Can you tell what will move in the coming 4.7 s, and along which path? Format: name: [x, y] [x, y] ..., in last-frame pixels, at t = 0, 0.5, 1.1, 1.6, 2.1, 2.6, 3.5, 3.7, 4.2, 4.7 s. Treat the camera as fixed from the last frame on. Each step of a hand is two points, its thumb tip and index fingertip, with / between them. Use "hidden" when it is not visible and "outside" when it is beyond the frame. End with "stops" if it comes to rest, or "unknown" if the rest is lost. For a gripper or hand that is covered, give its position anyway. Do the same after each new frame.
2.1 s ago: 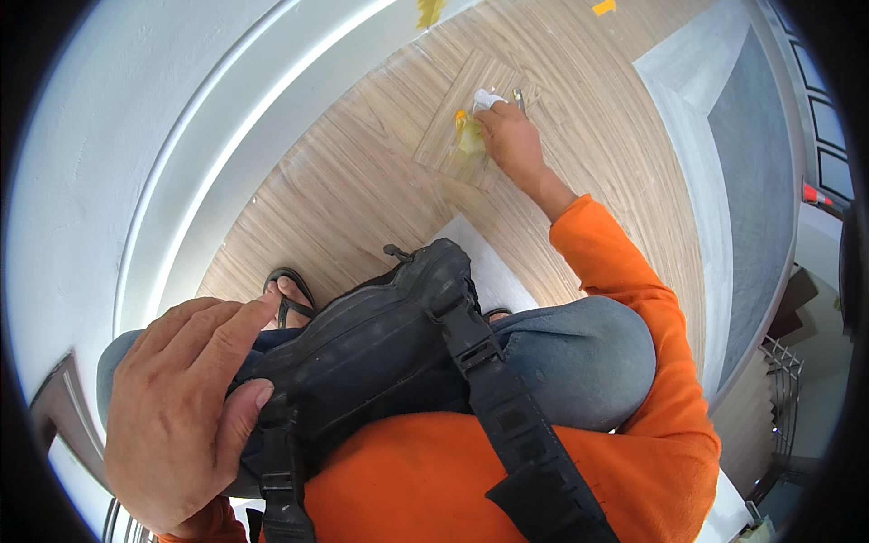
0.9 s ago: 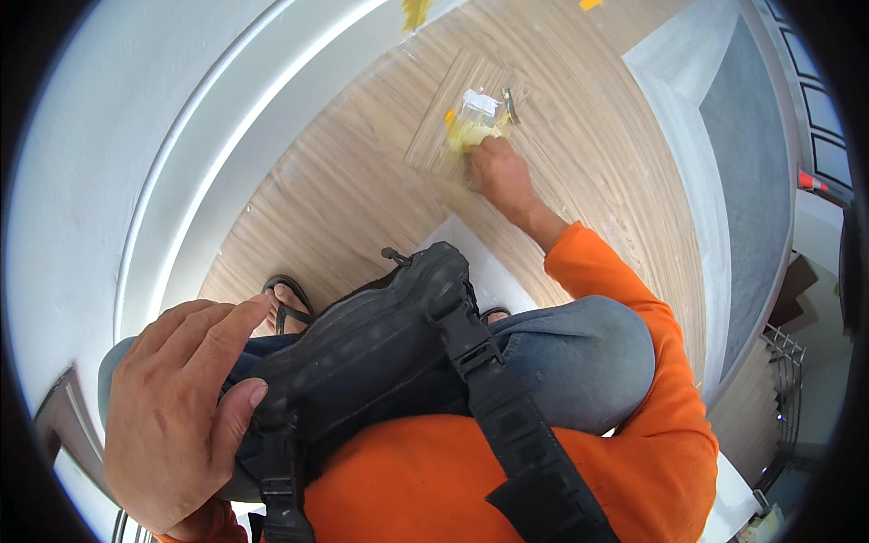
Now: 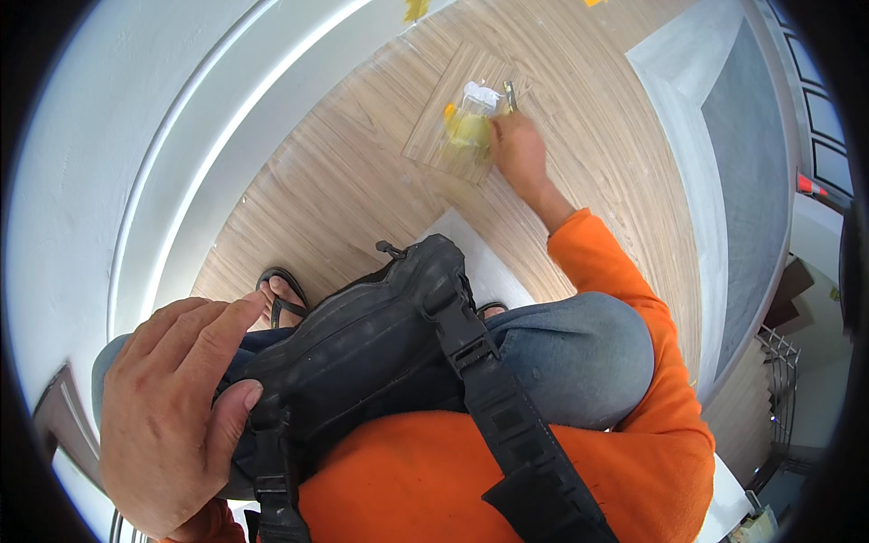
small red putty spreader: [490, 119] [442, 154] hidden hidden hidden [461, 139] [470, 115] [480, 87] [464, 94] [487, 90]
right hand: [483, 135]/[484, 131] [451, 170]/[447, 163] [471, 144]/[469, 137] [478, 140]/[464, 129] [478, 154]/[470, 140] [471, 140]/[473, 135] [474, 126]/[474, 120] [489, 83]/[488, 82] [473, 90]/[467, 87] [499, 85]/[499, 85]

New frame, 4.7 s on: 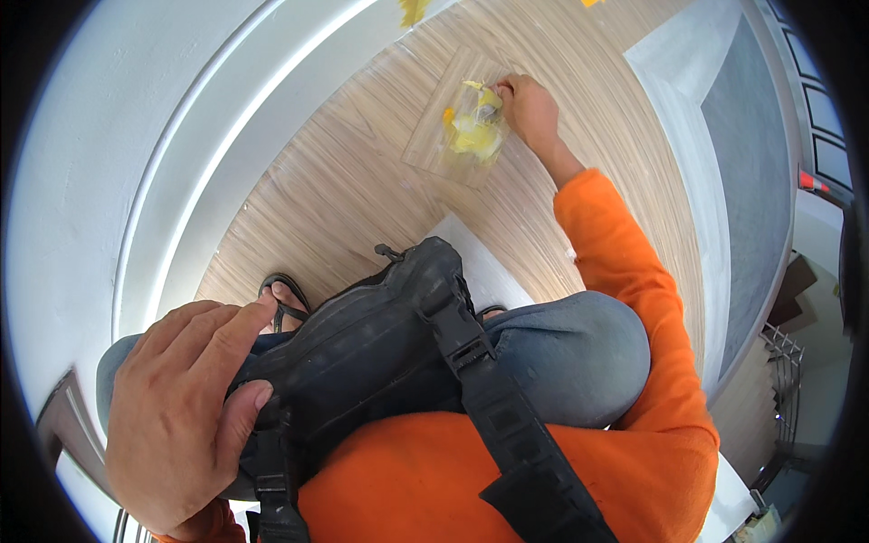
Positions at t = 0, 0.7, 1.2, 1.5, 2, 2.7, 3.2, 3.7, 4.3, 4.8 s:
small red putty spreader: [489, 94] [447, 121] [466, 105] [464, 107] [464, 145] [452, 143] [453, 160] [451, 161] [481, 112] [479, 97]
small bent metal tool: [508, 104] [508, 104] [508, 104] [508, 104] [508, 104] [508, 104] [523, 136] hidden hidden hidden
left hand: [265, 393]/[257, 302] [246, 384]/[236, 301] [253, 394]/[241, 310] [261, 381]/[254, 299] [246, 391]/[234, 306] [352, 176]/[353, 154] [478, 144]/[482, 133] [494, 125]/[483, 113] [385, 173]/[368, 143] [416, 188]/[386, 144]
right hand: [501, 89]/[501, 88] [460, 122]/[454, 117] [475, 108]/[470, 105] [479, 111]/[471, 106] [466, 152]/[465, 145] [470, 152]/[462, 143] [465, 180]/[454, 162] [459, 183]/[453, 169] [482, 115]/[482, 112] [483, 97]/[480, 94]

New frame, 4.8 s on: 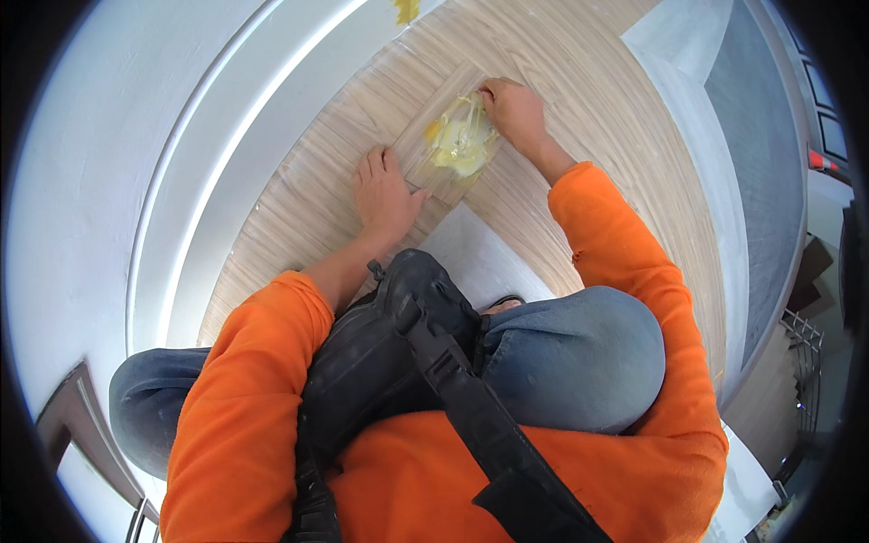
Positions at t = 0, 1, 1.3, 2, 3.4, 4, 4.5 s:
small red putty spreader: [481, 96] [430, 134] [468, 131] [460, 115] [463, 164] [462, 116] [462, 107]
right hand: [484, 96]/[481, 93] [450, 149]/[438, 146] [472, 140]/[472, 134] [473, 134]/[463, 121] [465, 167]/[470, 166] [470, 122]/[467, 116] [471, 115]/[465, 107]

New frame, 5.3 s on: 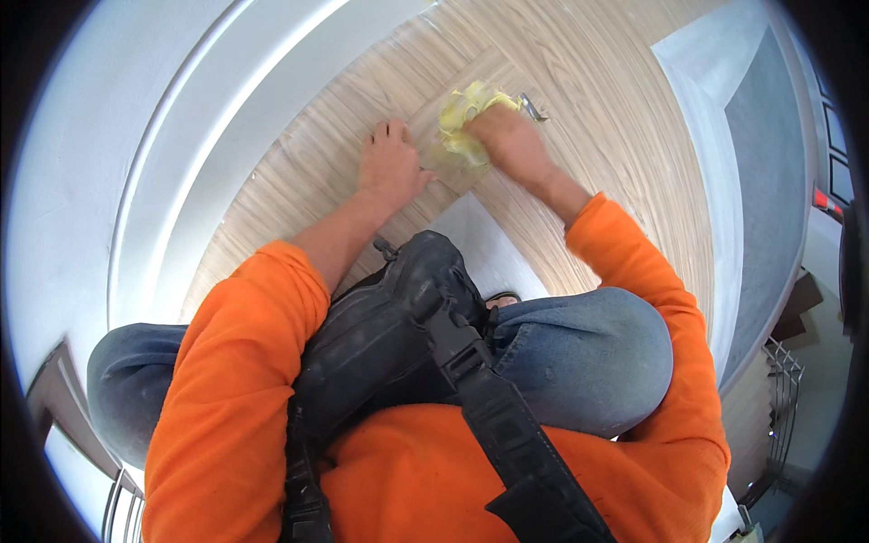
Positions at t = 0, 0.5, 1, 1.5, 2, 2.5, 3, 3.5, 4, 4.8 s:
wood-grain mixing board with yellow putty: [470, 122] [471, 125] [470, 124] [469, 124] [475, 124] [474, 119] [472, 102] [467, 102] [468, 70] [470, 81]
small red putty spreader: [462, 126] [497, 105] [474, 155] [486, 99] [515, 128] [517, 132] [485, 123] [512, 73] [493, 68] [499, 38]
left hand: [430, 176]/[404, 134] [429, 179]/[402, 135] [429, 177]/[401, 132] [425, 177]/[400, 147] [458, 198]/[425, 127] [452, 185]/[432, 110] [451, 160]/[414, 86] [455, 161]/[432, 91] [440, 117]/[424, 117] [460, 141]/[452, 140]
right hand: [482, 138]/[464, 126] [508, 118]/[508, 116] [471, 164]/[480, 164] [497, 105]/[494, 100] [529, 136]/[525, 133] [528, 144]/[525, 142] [492, 134]/[491, 131] [527, 79]/[525, 79] [500, 86]/[497, 86] [513, 53]/[512, 51]

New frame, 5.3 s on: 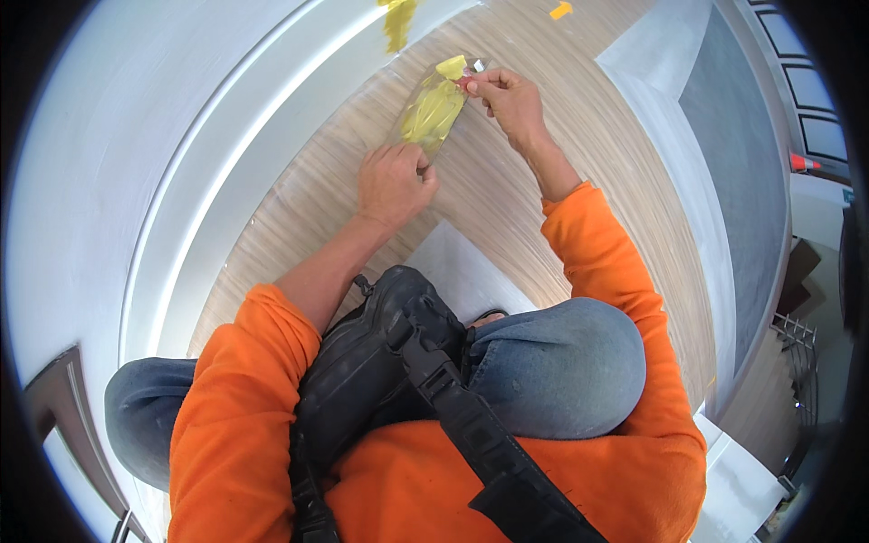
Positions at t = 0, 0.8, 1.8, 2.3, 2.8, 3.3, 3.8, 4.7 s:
wood-grain mixing board with yellow putty: [432, 114] [425, 129] [424, 137] stops
small red putty spreader: [458, 72] [471, 131] [432, 94] [422, 105] [445, 122] [449, 115] [427, 153] [457, 115]
left hand: [427, 171]/[418, 170] [429, 194]/[426, 182] [397, 179]/[364, 156] [400, 183]/[367, 157] [400, 186]/[369, 161] [405, 187]/[374, 163] [405, 188]/[372, 163] [263, 311]/[262, 213]
right hand: [468, 83]/[469, 81] [489, 132]/[493, 128] [437, 90]/[437, 88] [437, 107]/[431, 106] [458, 120]/[457, 121] [455, 115]/[456, 116] [438, 164]/[436, 164] [470, 109]/[465, 114]

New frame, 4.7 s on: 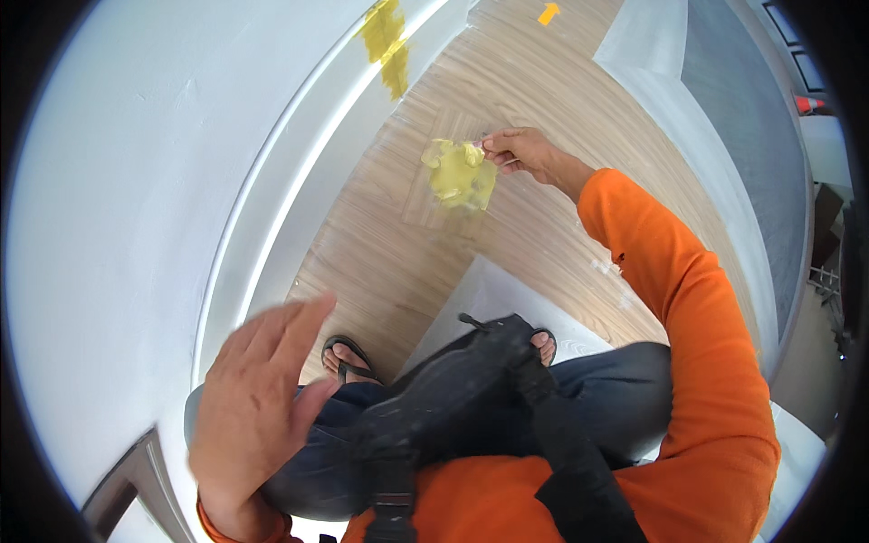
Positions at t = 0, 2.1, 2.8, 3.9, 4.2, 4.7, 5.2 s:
small red putty spreader: [475, 151] [469, 135] [463, 159] [468, 167] [477, 153] [464, 166] [476, 141]
left hand: [334, 387]/[318, 309] [373, 266]/[376, 258] [348, 247]/[348, 217] [350, 243]/[349, 208] stops
right hand: [486, 142]/[483, 148] [475, 127]/[473, 127] [471, 151]/[466, 158] [482, 171]/[477, 166] [489, 161]/[483, 154] [478, 171]/[469, 167] [489, 132]/[480, 134]

